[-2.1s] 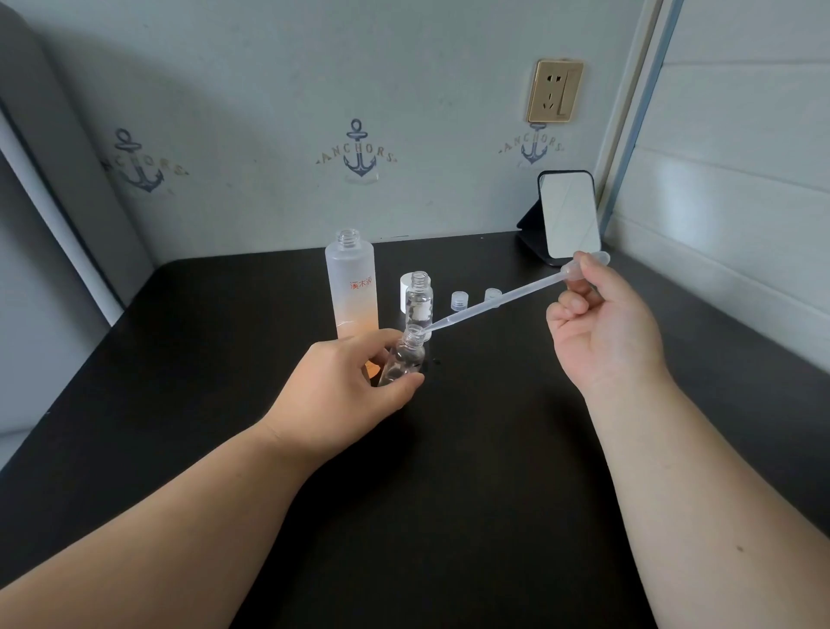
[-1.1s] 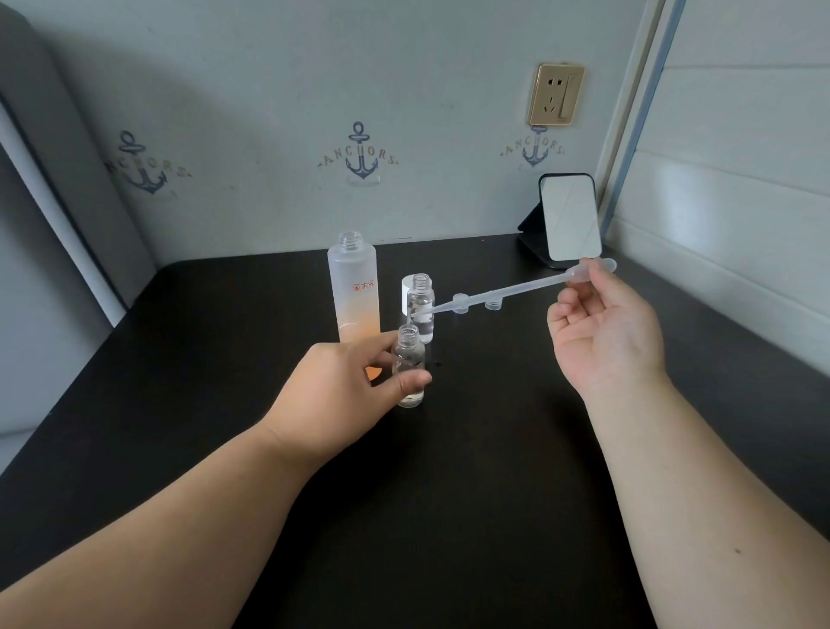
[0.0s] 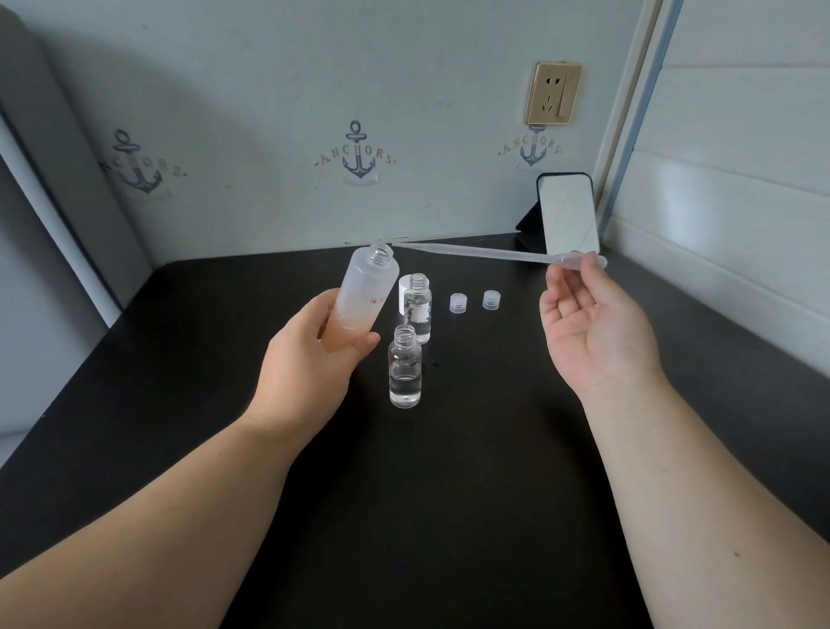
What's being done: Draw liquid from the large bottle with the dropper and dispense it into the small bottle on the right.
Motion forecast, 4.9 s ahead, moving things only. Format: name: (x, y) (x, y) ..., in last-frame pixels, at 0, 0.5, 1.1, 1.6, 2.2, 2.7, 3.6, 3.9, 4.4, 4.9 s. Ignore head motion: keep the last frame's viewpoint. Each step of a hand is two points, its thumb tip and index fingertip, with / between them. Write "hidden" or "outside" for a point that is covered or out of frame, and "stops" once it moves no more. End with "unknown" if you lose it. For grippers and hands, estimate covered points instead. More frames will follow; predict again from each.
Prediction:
tall frosted orange-gradient bottle: (358, 301) (360, 305) (383, 326) (384, 325) (382, 323) (359, 304) (350, 307) stops
translucent plastic dropper: (501, 254) (507, 270) (437, 315) (437, 314) (453, 304) (507, 269) (512, 295) stops
left hand: (370, 332)/(362, 300) (354, 335)/(348, 294) (369, 350)/(366, 300) (371, 350)/(366, 300) (367, 351)/(358, 300) (355, 332)/(343, 292) (373, 325)/(343, 299) (331, 311)/(323, 299) (411, 363)/(397, 330) (415, 380)/(408, 342)
right hand: (575, 257)/(566, 260) (577, 264)/(572, 264) (477, 305)/(476, 300) (474, 305)/(470, 300) (508, 284)/(498, 281) (570, 265)/(573, 268) (573, 266)/(569, 271) stops

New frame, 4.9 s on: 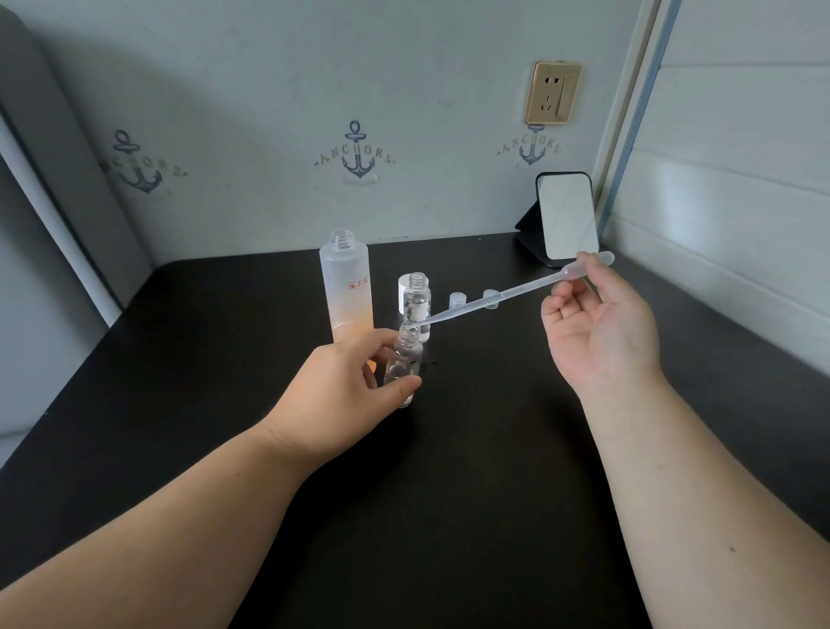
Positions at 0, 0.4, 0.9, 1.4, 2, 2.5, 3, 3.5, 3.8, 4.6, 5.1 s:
tall frosted orange-gradient bottle: (349, 303) (349, 303) (349, 303) (349, 303) (349, 303) (349, 303) (350, 304) (360, 299) (361, 299) (386, 322) (388, 324)
translucent plastic dropper: (516, 291) (521, 292) (517, 293) (518, 294) (517, 290) (514, 290) (505, 275) (500, 252) (501, 259) (450, 303) (435, 313)
left hand: (415, 378)/(408, 340) (414, 380)/(419, 344) (414, 381)/(418, 348) (413, 382)/(418, 351) (419, 383)/(420, 359) (373, 324)/(379, 340) (379, 330)/(348, 291) (372, 330)/(364, 291) (366, 332)/(362, 292) (370, 347)/(369, 295) (373, 346)/(370, 297)
right hand: (575, 260)/(572, 265) (575, 258)/(574, 263) (573, 261)/(577, 264) (572, 259)/(581, 266) (575, 264)/(575, 263) (579, 264)/(576, 266) (570, 270)/(569, 270) (575, 255)/(565, 260) (575, 257)/(569, 255) (494, 294)/(497, 291) (473, 306)/(469, 301)

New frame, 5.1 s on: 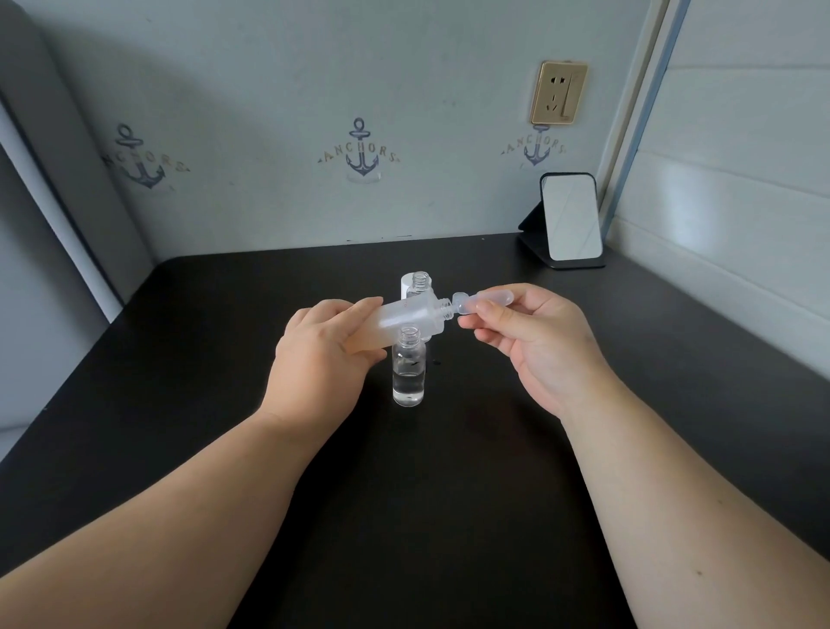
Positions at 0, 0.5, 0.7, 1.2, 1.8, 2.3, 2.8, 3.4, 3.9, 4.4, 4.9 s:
tall frosted orange-gradient bottle: (390, 323) (389, 323) (387, 322) (372, 310) (345, 295) (347, 302) stops
translucent plastic dropper: (438, 313) (443, 309) (449, 305) (505, 274) (514, 291) (515, 295) (517, 293) (523, 291) (523, 296) stops
left hand: (375, 345)/(373, 295) (375, 346)/(373, 295) (371, 346)/(368, 296) (359, 339)/(349, 286) (361, 320)/(336, 292) (373, 322)/(334, 286) (361, 325)/(366, 322) (419, 378)/(421, 353) (418, 380)/(418, 343) (418, 380)/(418, 341) (416, 378)/(415, 354)
right hand: (477, 306)/(473, 301) (489, 298)/(484, 294) (500, 293)/(492, 291) (567, 267)/(563, 267) (577, 268)/(574, 272) (575, 269)/(573, 272) (577, 266)/(576, 271) (581, 263)/(580, 271) (577, 263)/(580, 272) (573, 263)/(582, 272) (572, 267)/(581, 269)

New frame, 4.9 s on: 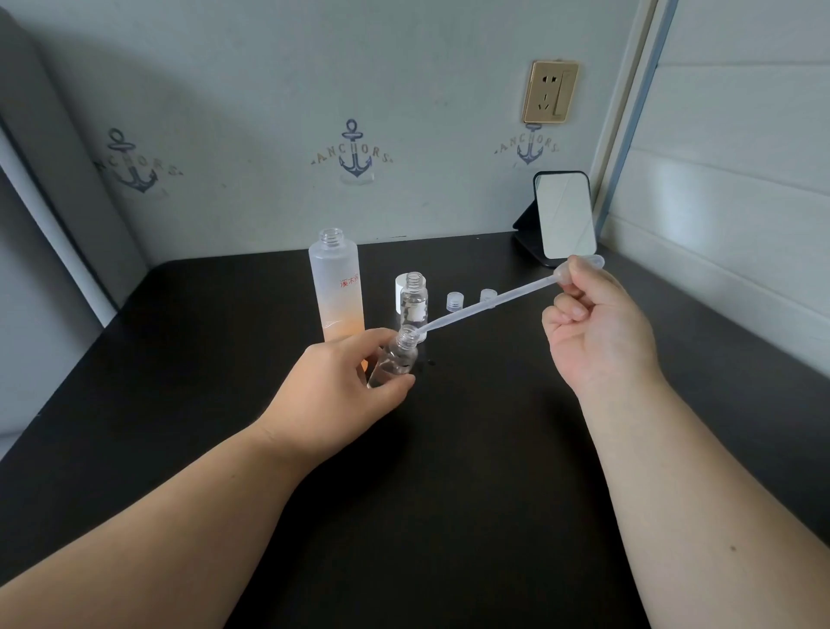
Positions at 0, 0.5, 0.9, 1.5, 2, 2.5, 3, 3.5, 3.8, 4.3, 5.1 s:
tall frosted orange-gradient bottle: (338, 302) (338, 302) (338, 302) (340, 304) (351, 300) (357, 308) (377, 321) (378, 324) (378, 323) (373, 321) (338, 293)
translucent plastic dropper: (510, 296) (510, 292) (508, 287) (498, 266) (495, 259) (499, 273) (435, 307) (425, 314) (425, 310) (449, 298) (500, 275)
left hand: (410, 379)/(409, 355) (420, 384)/(405, 350) (334, 305)/(330, 299) (364, 322)/(344, 303) (359, 328)/(355, 302) (347, 334)/(339, 289) (365, 343)/(359, 296) (367, 345)/(361, 297) (367, 346)/(359, 296) (363, 345)/(355, 293) (351, 318)/(342, 300)
right hand: (564, 266)/(573, 267) (568, 266)/(568, 269) (571, 264)/(566, 271) (566, 263)/(560, 266) (568, 259)/(557, 259) (560, 264)/(560, 266) (476, 295)/(479, 295) (460, 306)/(457, 302) (464, 299)/(459, 297) (500, 279)/(492, 281) (570, 263)/(564, 269)

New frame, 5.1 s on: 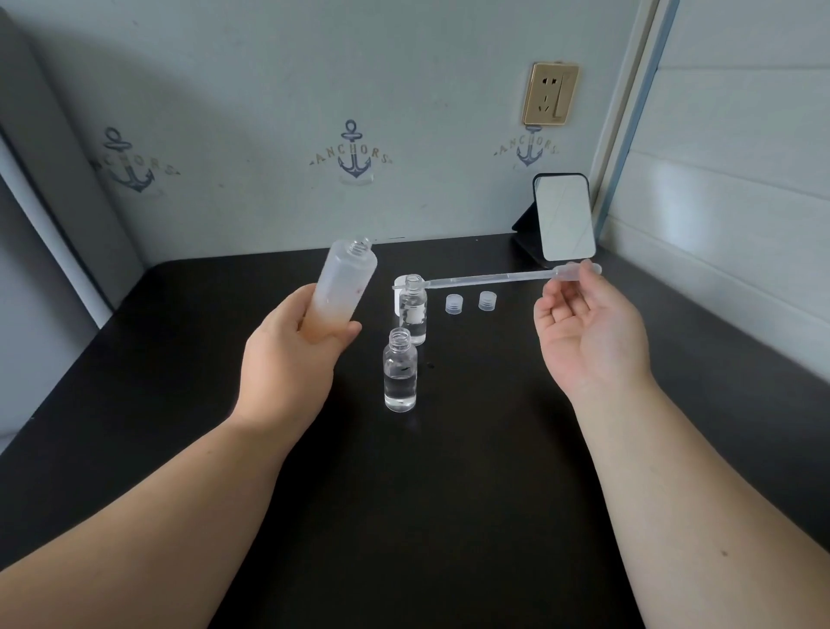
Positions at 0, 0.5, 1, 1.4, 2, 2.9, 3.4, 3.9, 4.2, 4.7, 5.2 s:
translucent plastic dropper: (501, 278) (503, 296) (504, 297) (503, 297) (515, 297) (510, 299) (509, 293) (503, 284) (498, 283) (496, 258) (498, 262)
left hand: (350, 321)/(341, 302) (363, 323)/(327, 295) (321, 311)/(328, 314) (419, 379)/(403, 361) (417, 382)/(413, 359) (413, 381)/(412, 351) (412, 376)/(400, 361) (360, 318)/(370, 328) (361, 322)/(322, 279) (360, 329)/(349, 300) (356, 331)/(348, 296)

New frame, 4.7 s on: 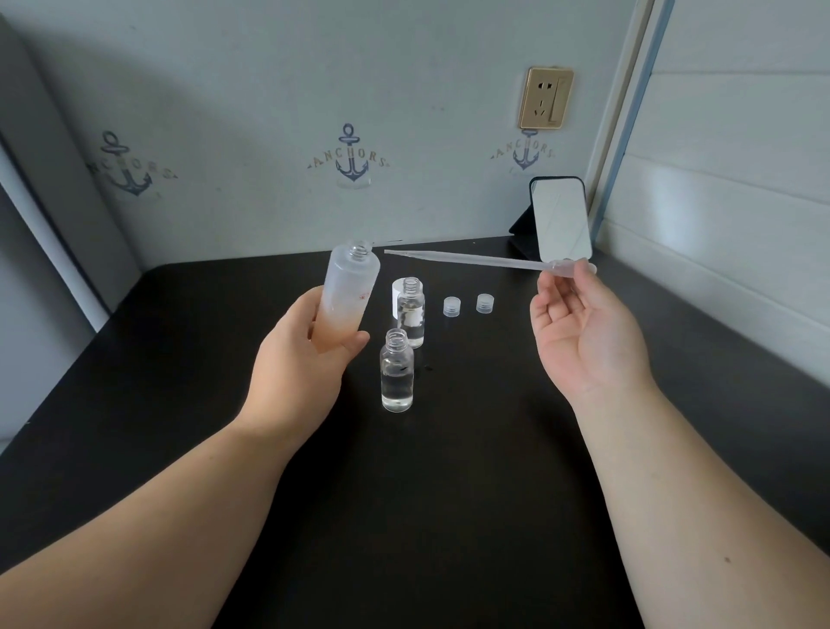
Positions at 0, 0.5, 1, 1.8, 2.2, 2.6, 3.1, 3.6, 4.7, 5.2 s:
tall frosted orange-gradient bottle: (344, 301) (350, 303) (367, 321) (377, 328) (376, 329) (370, 324) (345, 298) (326, 305) stops
translucent plastic dropper: (493, 261) (495, 265) (477, 288) (424, 318) (430, 315) (458, 299) (498, 272) (503, 301) (504, 300) (512, 298)
left hand: (358, 332)/(347, 303) (354, 333)/(346, 299) (351, 350)/(350, 299) (362, 353)/(361, 304) (363, 352)/(360, 303) (354, 351)/(352, 299) (347, 330)/(337, 299) (358, 324)/(323, 298) (413, 381)/(403, 366) (413, 380)/(416, 357)
right hand: (568, 262)/(559, 269) (569, 262)/(561, 267) (534, 279)/(530, 276) (465, 306)/(464, 299) (480, 301)/(470, 297) (514, 282)/(508, 281) (570, 270)/(563, 276) (568, 272)/(564, 280) (567, 269)/(567, 272) (566, 270)/(565, 274)

